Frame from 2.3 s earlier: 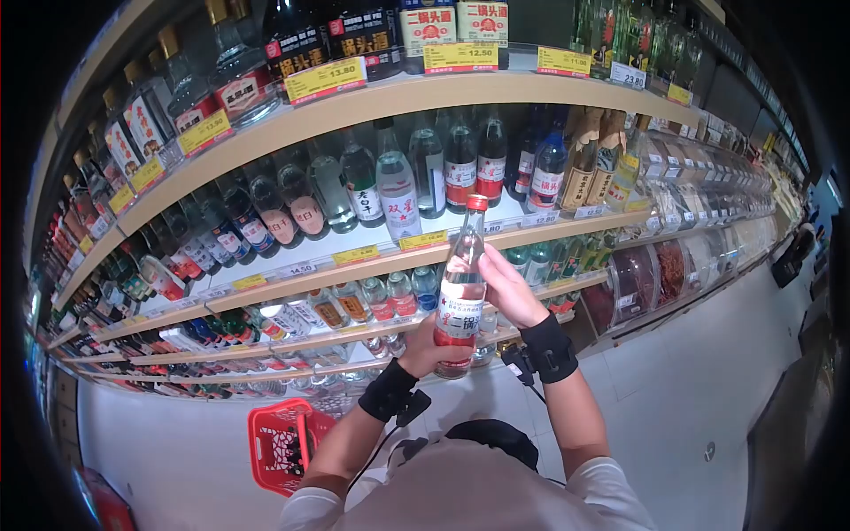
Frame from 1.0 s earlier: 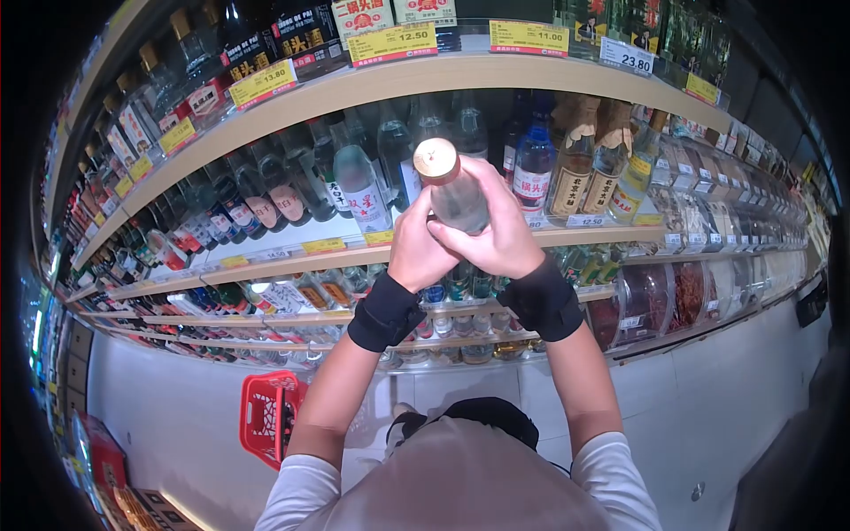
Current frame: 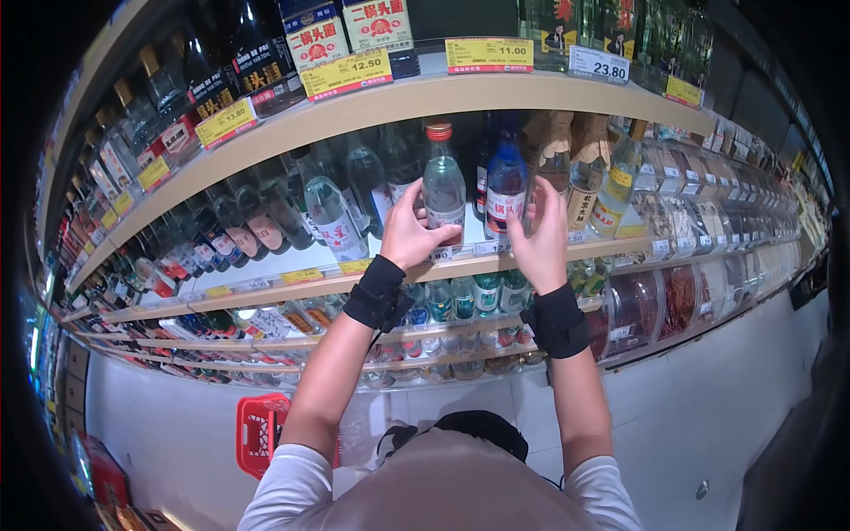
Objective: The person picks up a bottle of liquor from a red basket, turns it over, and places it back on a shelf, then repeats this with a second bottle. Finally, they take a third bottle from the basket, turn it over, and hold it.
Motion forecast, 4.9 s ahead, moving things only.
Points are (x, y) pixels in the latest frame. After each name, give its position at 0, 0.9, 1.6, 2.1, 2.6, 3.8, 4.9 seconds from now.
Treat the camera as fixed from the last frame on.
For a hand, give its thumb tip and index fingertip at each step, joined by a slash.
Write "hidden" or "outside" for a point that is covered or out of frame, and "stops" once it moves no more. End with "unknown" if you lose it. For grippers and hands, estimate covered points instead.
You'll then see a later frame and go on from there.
left hand: (458, 230)/(435, 186) (459, 227)/(425, 186) (458, 232)/(425, 185) (460, 235)/(423, 186) (457, 232)/(423, 190) (285, 373)/(285, 386) (255, 505)/(259, 508)
right hand: (515, 212)/(541, 179) (492, 220)/(523, 206) (490, 226)/(518, 202) (490, 229)/(520, 204) (490, 229)/(521, 206) (447, 331)/(458, 345) (419, 470)/(422, 465)

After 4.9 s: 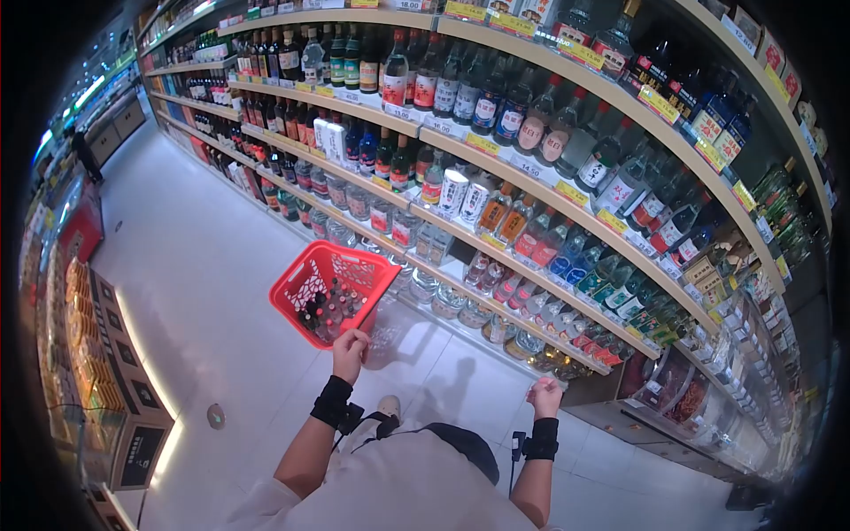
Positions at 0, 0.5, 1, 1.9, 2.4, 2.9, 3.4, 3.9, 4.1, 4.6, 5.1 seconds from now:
left hand: (363, 339)/(367, 343) (344, 403)/(343, 396) (279, 405)/(276, 402) (172, 381)/(172, 382) (159, 351)/(162, 352) (184, 279)/(191, 285) (224, 222)/(226, 231) (244, 204)/(242, 211) (244, 216)/(240, 222) (254, 241)/(248, 246) (264, 262)/(259, 266)
right hand: (535, 382)/(539, 380) (513, 413)/(510, 409) (474, 409)/(470, 406) (334, 357)/(325, 358) (318, 301)/(311, 298) (338, 273)/(332, 267) (345, 291)/(342, 284) (315, 299)/(313, 293) (309, 303)/(308, 298) (309, 309)/(308, 308) (318, 317)/(317, 316)

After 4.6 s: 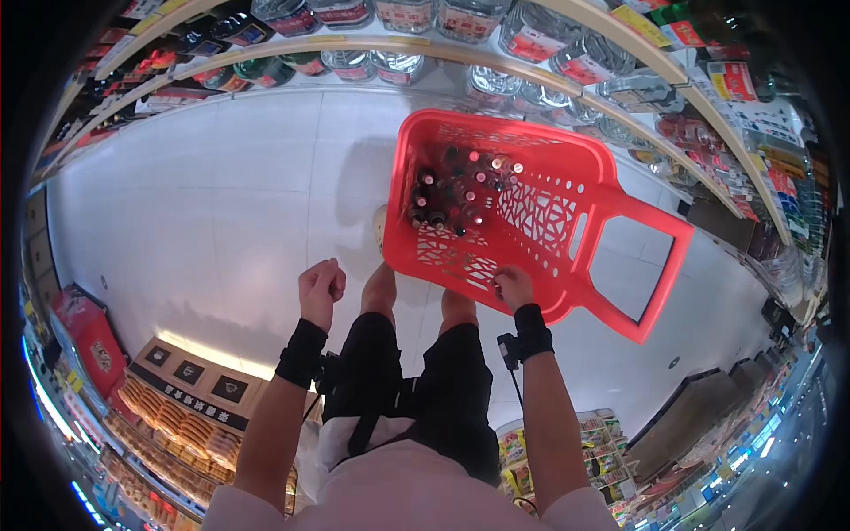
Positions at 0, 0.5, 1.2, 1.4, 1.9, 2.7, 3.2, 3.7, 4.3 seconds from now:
brown bottle with yellow label and red cap: hidden hidden hidden hidden (431, 183) (462, 197) (542, 306) (602, 369) (607, 475)
left hand: (332, 259)/(334, 285) (368, 257)/(369, 276) (343, 252)/(342, 255) (337, 253)/(336, 257) (337, 243)/(335, 246) (311, 272)/(322, 290) (305, 314)/(326, 330) (387, 399)/(405, 404) (498, 453)/(529, 412)
right hand: (498, 276)/(494, 272) (486, 251)/(482, 248) (436, 195)/(444, 189) (425, 182)/(434, 173) (425, 180)/(433, 174) (487, 212)/(501, 207) (584, 319)/(586, 317) (630, 374)/(629, 364) (651, 476)/(652, 464)

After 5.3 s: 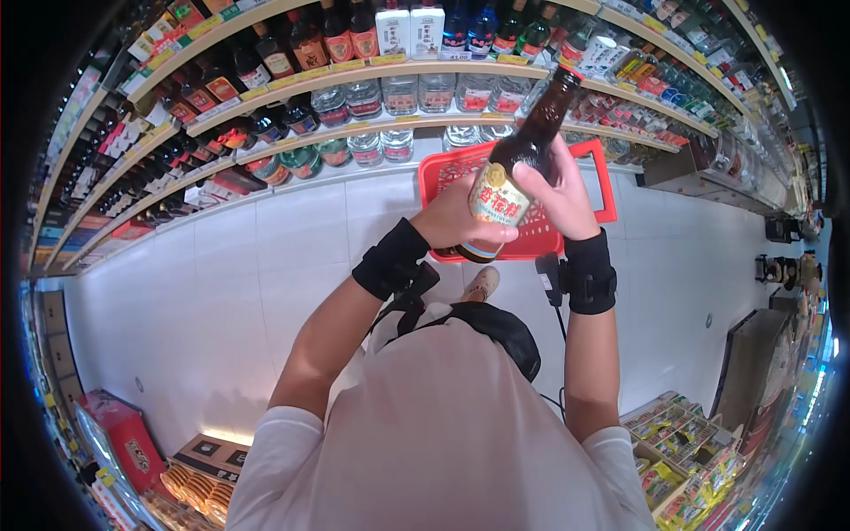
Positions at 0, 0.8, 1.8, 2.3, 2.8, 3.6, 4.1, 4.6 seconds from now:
brown bottle with yellow label and red cap: (515, 173) (529, 173) (503, 190) (495, 194) (496, 181) (495, 177) (573, 194) (670, 253)
left hand: (511, 235)/(514, 192) (488, 165)/(522, 172) (451, 194)/(503, 209) (441, 200)/(498, 217) (475, 261)/(477, 188) (440, 237)/(484, 195) (489, 199)/(530, 183) (610, 278)/(618, 232)
right hand: (517, 167)/(520, 130) (549, 147)/(534, 120) (526, 178)/(508, 128) (524, 168)/(490, 113) (545, 135)/(528, 102) (543, 98)/(534, 73) (634, 131)/(625, 107) (715, 251)/(720, 216)

